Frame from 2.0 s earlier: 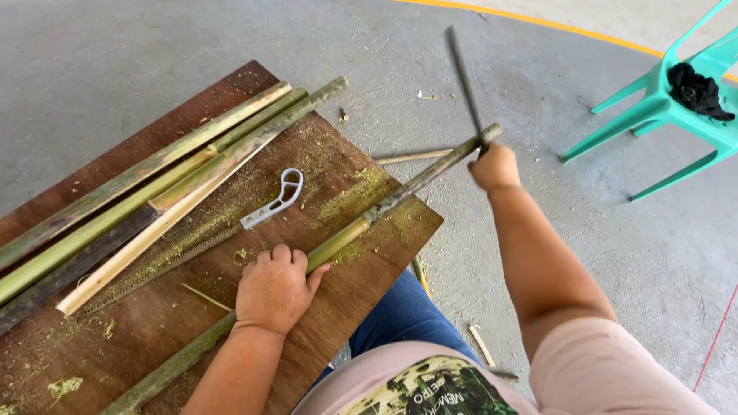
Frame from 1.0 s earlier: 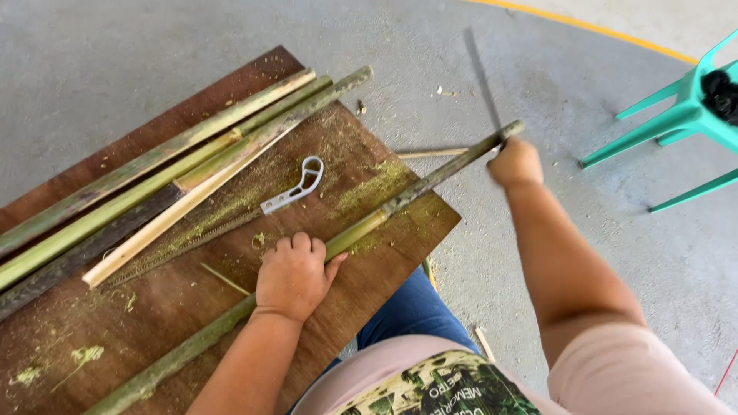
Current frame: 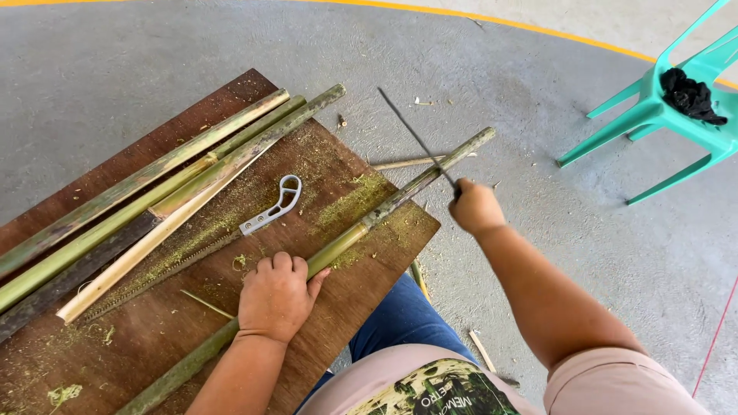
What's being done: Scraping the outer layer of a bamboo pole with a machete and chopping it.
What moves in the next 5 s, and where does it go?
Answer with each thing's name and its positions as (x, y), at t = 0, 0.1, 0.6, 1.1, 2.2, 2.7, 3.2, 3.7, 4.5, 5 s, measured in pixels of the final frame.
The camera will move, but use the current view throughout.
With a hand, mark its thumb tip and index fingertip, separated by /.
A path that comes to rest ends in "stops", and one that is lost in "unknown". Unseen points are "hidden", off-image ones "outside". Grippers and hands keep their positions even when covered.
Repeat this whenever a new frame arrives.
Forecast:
dark-bladed machete: (428, 150) (451, 130) (485, 108) (486, 105) (408, 158) (408, 160) (431, 148) (461, 120) (541, 196) (411, 172)
long green bamboo pole: (325, 255) (324, 253) (324, 252) (322, 252) (326, 250) (322, 250) (324, 250) (325, 249) (328, 268) (344, 246)
left hand: (326, 273)/(295, 274) (326, 273)/(295, 274) (326, 270)/(294, 273) (325, 270)/(294, 276) (326, 269)/(295, 274) (324, 268)/(293, 275) (322, 270)/(292, 275) (323, 271)/(294, 276) (294, 316)/(268, 305) (327, 276)/(294, 270)
right hand: (455, 201)/(456, 192) (475, 183)/(477, 174) (485, 171)/(491, 161) (482, 173)/(489, 165) (444, 192)/(446, 191) (445, 198)/(445, 195) (458, 181)/(457, 177) (475, 178)/(476, 174) (500, 230)/(510, 231) (443, 207)/(450, 210)

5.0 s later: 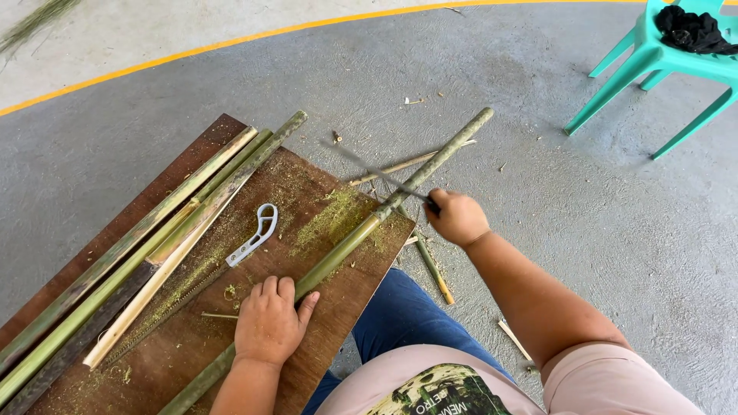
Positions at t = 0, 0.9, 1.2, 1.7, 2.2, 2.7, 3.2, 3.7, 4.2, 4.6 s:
dark-bladed machete: (387, 179) (417, 130) (439, 106) (443, 98) (437, 125) (424, 122) (414, 129) (403, 153) (408, 142) (454, 119)
long green bamboo pole: (330, 263) (333, 258) (332, 258) (332, 260) (334, 260) (334, 256) (333, 260) (331, 264) (328, 270) (325, 277)
right hand: (425, 207)/(434, 207) (441, 189)/(444, 182) (454, 175)/(454, 166) (451, 172)/(456, 166) (441, 191)/(449, 187) (443, 188)/(446, 181) (453, 175)/(450, 168) (450, 198)/(451, 190) (455, 191)/(455, 180) (478, 165)/(482, 159)

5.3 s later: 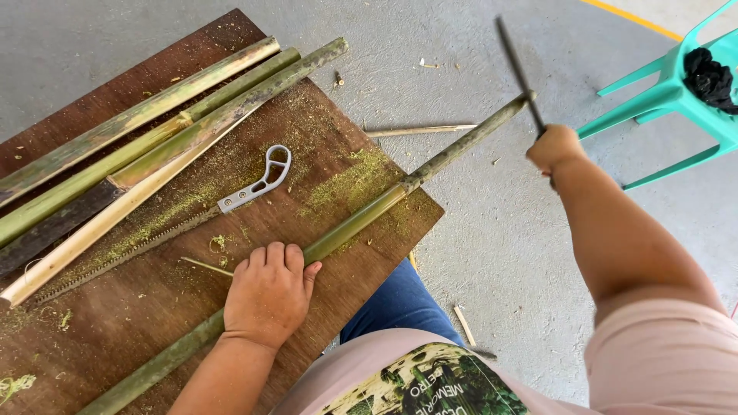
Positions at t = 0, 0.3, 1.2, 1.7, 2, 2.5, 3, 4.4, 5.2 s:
dark-bladed machete: (527, 95) (451, 111) (429, 121) (419, 140) (527, 81) (521, 71) (519, 75) (478, 96) (538, 194)
long green bamboo pole: (325, 244) (327, 241) (330, 237) (337, 233) (339, 229) (337, 231) (341, 228) (354, 202) (349, 219)
left hand: (318, 264)/(290, 256) (316, 265)/(289, 257) (316, 264)/(288, 259) (318, 264)/(290, 254) (317, 263)/(290, 252) (315, 264)/(288, 252) (314, 262)/(287, 256) (302, 252)/(277, 241) (276, 277)/(253, 253)
right hand: (525, 156)/(533, 150) (492, 167)/(495, 156) (466, 188)/(467, 179) (455, 190)/(454, 186) (519, 139)/(521, 134) (531, 133)/(534, 126) (509, 142)/(512, 139) (483, 161)/(483, 154) (499, 224)/(506, 226)

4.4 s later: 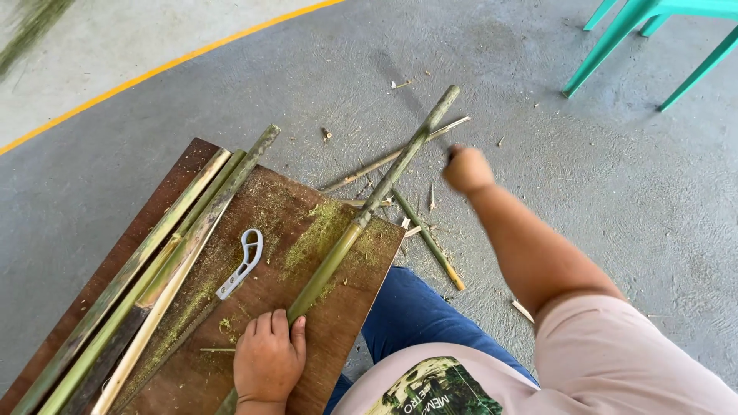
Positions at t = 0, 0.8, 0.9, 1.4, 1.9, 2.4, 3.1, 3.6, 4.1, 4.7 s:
dark-bladed machete: (421, 113) (519, 173) (519, 165) (402, 181) (406, 179) (406, 184) (391, 175) (416, 133) (381, 185) (409, 132)
long green bamboo pole: (334, 257) (339, 272) (337, 274) (321, 276) (328, 267) (343, 271) stops
left hand: (302, 319)/(281, 315) (291, 346)/(267, 332) (288, 345)/(263, 333) (279, 347)/(258, 331) (350, 257)/(330, 246) (382, 246)/(359, 245) (378, 241)/(357, 240) stops
right hand: (452, 166)/(451, 158) (495, 216)/(503, 215) (492, 209)/(500, 209) (435, 224)/(438, 208) (433, 224)/(434, 210) (431, 233)/(440, 226) (430, 216)/(429, 205) (435, 195)/(435, 185) (428, 204)/(425, 191) (438, 183)/(439, 173)

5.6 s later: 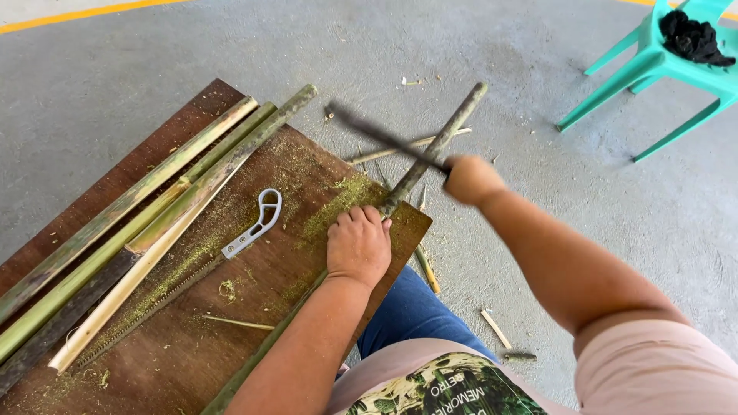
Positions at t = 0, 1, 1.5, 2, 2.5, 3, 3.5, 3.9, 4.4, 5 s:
dark-bladed machete: (401, 145) (420, 125) (378, 165) (399, 145) (418, 121) (405, 135) (383, 175) (500, 142) (487, 181) (460, 152)
long green bamboo pole: (348, 250) (347, 252) (348, 250) (350, 247) (353, 251) (351, 248) (352, 249) (345, 240) (330, 239) (344, 222)
left hand: (389, 221)/(365, 218) (385, 222)/(362, 220) (385, 225)/(363, 219) (386, 223)/(362, 221) (388, 227)/(363, 225) (386, 223)/(363, 223) (387, 223)/(364, 221) (379, 211)/(358, 215) (363, 236)/(341, 202) (344, 239)/(330, 219)
right hand: (448, 188)/(445, 179) (453, 173)/(459, 161) (437, 189)/(431, 183) (442, 193)/(440, 187) (452, 179)/(451, 169) (443, 188)/(444, 179) (432, 205)/(430, 199) (469, 180)/(477, 180) (468, 220)/(475, 222) (457, 201)/(462, 195)

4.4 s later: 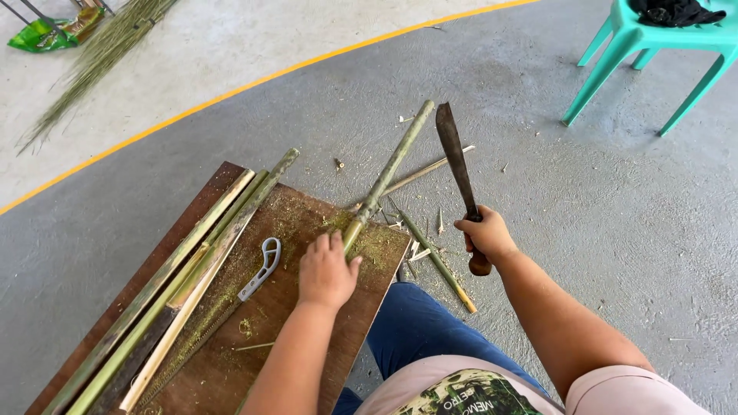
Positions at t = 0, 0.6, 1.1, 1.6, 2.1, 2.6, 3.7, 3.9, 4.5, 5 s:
dark-bladed machete: (464, 184) (432, 166) (399, 154) (379, 178) (386, 155) (427, 134) (402, 175) (408, 174) (400, 186) (415, 183)
long green bamboo pole: (332, 269) (342, 252) (355, 245) (356, 244) (347, 256) (352, 255) (349, 263) (345, 270) (322, 297) (316, 296)
left hand: (359, 260)/(336, 236) (344, 266)/(330, 253) (356, 257)/(340, 257) (358, 256)/(340, 255) (357, 252)/(341, 248) (361, 255)/(344, 252) (363, 253)/(350, 248) (362, 248)/(351, 247) (308, 342)/(283, 338) (310, 320)/(294, 317)
right hand: (457, 224)/(464, 224) (441, 210)/(446, 203) (432, 192)/(429, 184) (423, 204)/(419, 201) (423, 186)/(420, 177) (444, 165)/(445, 158) (436, 206)/(434, 197) (431, 210)/(431, 203) (433, 224)/(432, 210) (442, 222)/(445, 205)

